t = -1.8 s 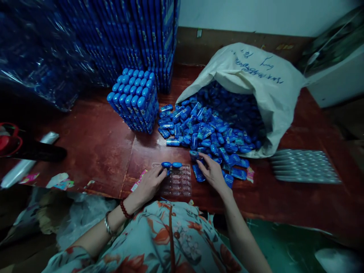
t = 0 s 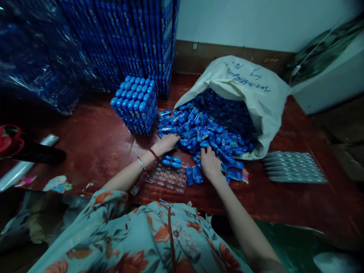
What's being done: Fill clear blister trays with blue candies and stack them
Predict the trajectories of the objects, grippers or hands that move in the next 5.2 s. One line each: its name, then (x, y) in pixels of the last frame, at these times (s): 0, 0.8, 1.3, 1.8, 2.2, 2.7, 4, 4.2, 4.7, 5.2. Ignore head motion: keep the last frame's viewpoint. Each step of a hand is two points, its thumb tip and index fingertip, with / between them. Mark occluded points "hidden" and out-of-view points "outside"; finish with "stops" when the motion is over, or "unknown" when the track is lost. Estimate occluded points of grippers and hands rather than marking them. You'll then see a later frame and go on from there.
clear blister tray: (167, 175) (167, 175) (168, 173) (167, 176) (167, 174) (165, 174) (163, 168) stops
blue candy: (176, 139) (159, 166) (164, 167) (162, 167) stops
blue candy: (205, 146) (197, 155) (180, 170) (172, 172) (171, 170) (170, 167) stops
blue candy: hidden hidden hidden hidden hidden (193, 171) (159, 173) stops
blue candy: hidden hidden hidden (198, 178) (198, 178) (200, 178) (170, 172) (171, 170) (176, 163) (176, 163)
blue candy: hidden hidden hidden hidden hidden hidden (190, 162) (190, 162) (197, 166) (157, 179)
blue candy: hidden hidden hidden hidden hidden hidden hidden (202, 166) (214, 170) (174, 178)
left hand: (177, 146)/(179, 141) (155, 168)/(158, 165) (159, 174)/(165, 172) (160, 177)/(167, 173) (161, 175)/(165, 167) (192, 179)/(195, 172) (155, 176)/(162, 168) (177, 173)/(184, 166) (191, 176)/(199, 170) (149, 186)/(158, 177)
right hand: (200, 154)/(201, 149) (193, 156)/(199, 151) (183, 176)/(182, 168) (173, 176)/(166, 172) (183, 177)/(172, 169) (200, 181)/(200, 171) (176, 180)/(168, 172) (199, 171)/(199, 163) (211, 174)/(210, 167) (180, 183)/(175, 174)

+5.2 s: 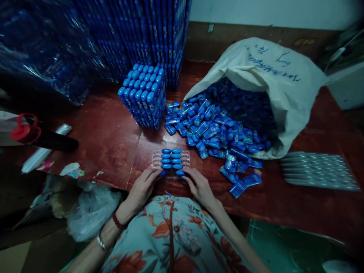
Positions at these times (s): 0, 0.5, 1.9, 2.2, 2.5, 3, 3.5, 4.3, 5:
clear blister tray: (171, 165) (171, 165) (171, 165) (171, 165) (171, 165) (174, 157) (176, 156) (177, 156) (174, 156)
blue candy: (163, 173) (168, 171) hidden (171, 162) stops
blue candy: (180, 173) (181, 171) (181, 164) stops
blue candy: hidden hidden hidden hidden (165, 146) (167, 168) (169, 174) (164, 169) (168, 165)
blue candy: hidden hidden (200, 150) (214, 162) (196, 167) (184, 170) (181, 171) (179, 171) (181, 168)
left hand: (154, 179)/(164, 171) (163, 177)/(172, 170) (195, 146)/(191, 139) unknown
right hand: (185, 178)/(180, 169) (189, 176)/(186, 169) (197, 154)/(202, 145) (210, 162)/(214, 160) (197, 169)/(200, 164) (191, 175)/(184, 169) (187, 178)/(181, 178) (184, 173)/(180, 173) (187, 172)/(183, 162)

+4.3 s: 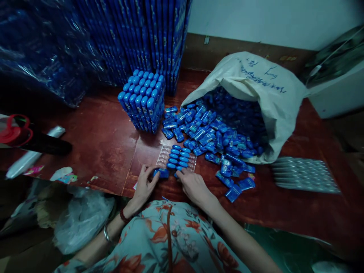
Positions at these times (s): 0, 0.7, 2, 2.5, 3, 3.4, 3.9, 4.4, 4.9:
clear blister tray: (177, 162) (175, 161) (180, 166) (179, 170) (182, 170) (183, 173) (180, 164) (179, 157) (180, 169)
left hand: (159, 173)/(160, 167) (164, 170)/(164, 165) (167, 167)/(172, 171) (162, 164)/(170, 163) (171, 172)/(173, 167) (169, 175)/(174, 170) (165, 166)/(168, 169) (170, 171)/(176, 170) (186, 179)/(187, 162)
right hand: (182, 178)/(178, 178) (185, 177)/(181, 167) (187, 172)/(184, 172) (204, 189)/(203, 186) (252, 233)/(249, 233) (261, 244)/(258, 241) (218, 201)/(218, 192) (189, 178)/(184, 176) (201, 167)/(195, 163)

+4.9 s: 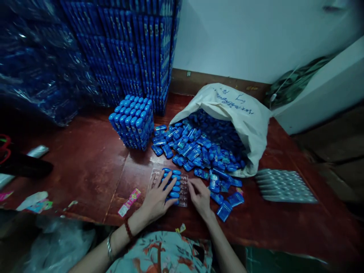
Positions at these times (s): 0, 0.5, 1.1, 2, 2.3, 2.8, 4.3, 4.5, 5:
blue candy: hidden (167, 150) (156, 153) (155, 167) (156, 167) stops
blue candy: hidden (183, 160) (198, 184) (186, 172) hidden hidden (187, 174) stops
left hand: (174, 198)/(175, 178) (165, 156)/(172, 154) (158, 158)/(159, 148) (149, 169)/(154, 165) (155, 168)/(160, 169) (158, 167)/(162, 162) (154, 176)/(161, 173) (154, 176)/(162, 172) (158, 156)/(163, 154)
right hand: (189, 184)/(183, 180) (183, 164)/(180, 157) (199, 181)/(198, 177) (189, 175)/(186, 170) (190, 174)/(183, 172) (185, 169)/(183, 172) (190, 183)/(181, 179) (188, 184)/(181, 178) (198, 177)/(195, 170)

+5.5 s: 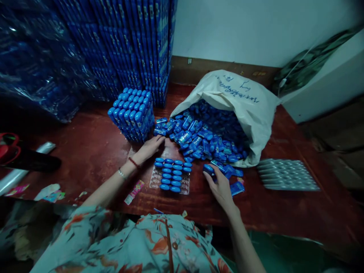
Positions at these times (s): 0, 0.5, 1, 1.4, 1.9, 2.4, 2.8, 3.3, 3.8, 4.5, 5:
blue candy: (162, 136) (147, 171) (157, 170) stops
blue candy: (209, 170) (188, 177) stops
blue candy: hidden hidden hidden hidden (160, 132) (144, 154) (146, 175) (156, 174) stops
blue candy: hidden hidden hidden hidden hidden (186, 149) (194, 181) (185, 182) stops
blue candy: hidden hidden hidden hidden hidden hidden hidden hidden hidden (184, 144) (142, 176)
blue candy: hidden hidden hidden hidden hidden hidden hidden hidden (201, 165) (202, 193) (186, 189)
left hand: (161, 145)/(166, 141) (142, 175)/(143, 169) (155, 175)/(163, 171) (155, 173)/(163, 168) (164, 140)/(166, 136) (149, 156)/(146, 153) (146, 176)/(148, 171) (156, 179)/(161, 179) (164, 160)/(168, 155) (181, 149)/(185, 147) (140, 174)/(138, 170)
right hand: (205, 173)/(203, 165) (193, 181)/(188, 174) (191, 180)/(182, 176) (187, 179)/(183, 176) (185, 165)/(182, 163) (186, 152)/(187, 145) (197, 184)/(195, 177) (189, 185)/(182, 184) (200, 172)/(198, 164) (205, 192)/(204, 186) (193, 196)/(187, 191)

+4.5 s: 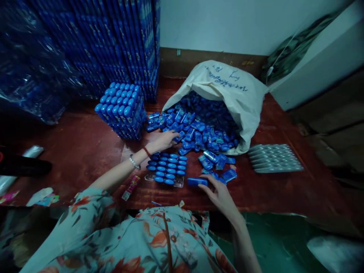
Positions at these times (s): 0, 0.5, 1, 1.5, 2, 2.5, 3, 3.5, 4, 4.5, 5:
clear blister tray: (166, 170) (166, 170) (166, 170) (166, 170) (166, 170) (166, 170) (166, 170) (166, 169) (165, 168) (165, 164) (163, 163)
blue candy: (178, 137) (137, 171) (149, 172) (149, 174) (149, 174) (150, 174) (150, 174) (150, 174) hidden hidden hidden
blue candy: (197, 182) (182, 181) (180, 179) (180, 180) (180, 180) (180, 180) (180, 180) (180, 180) hidden hidden hidden
blue candy: hidden hidden hidden hidden (187, 147) (163, 140) (138, 182) (148, 180) (148, 174) (149, 178) (150, 182)
blue candy: hidden hidden hidden hidden (200, 158) (204, 170) (181, 187) (178, 185) (177, 183) hidden hidden
left hand: (175, 142)/(179, 140) (135, 170)/(133, 166) (147, 175)/(154, 172) (146, 177)/(154, 174) (187, 154)/(183, 150) (163, 145)/(167, 134) (139, 186)/(139, 179) (140, 184)/(147, 178) (148, 176)/(143, 165) (149, 168)/(145, 156) (147, 179)/(146, 167)
right hand: (199, 181)/(199, 175) (189, 186)/(183, 182) (184, 184)/(178, 182) (202, 175)/(201, 167) (200, 162)/(205, 164) (207, 172)/(208, 168) (187, 191)/(179, 186) (182, 188)/(176, 190) (182, 179)/(181, 165) (165, 167)/(164, 155) (166, 166)/(164, 156)

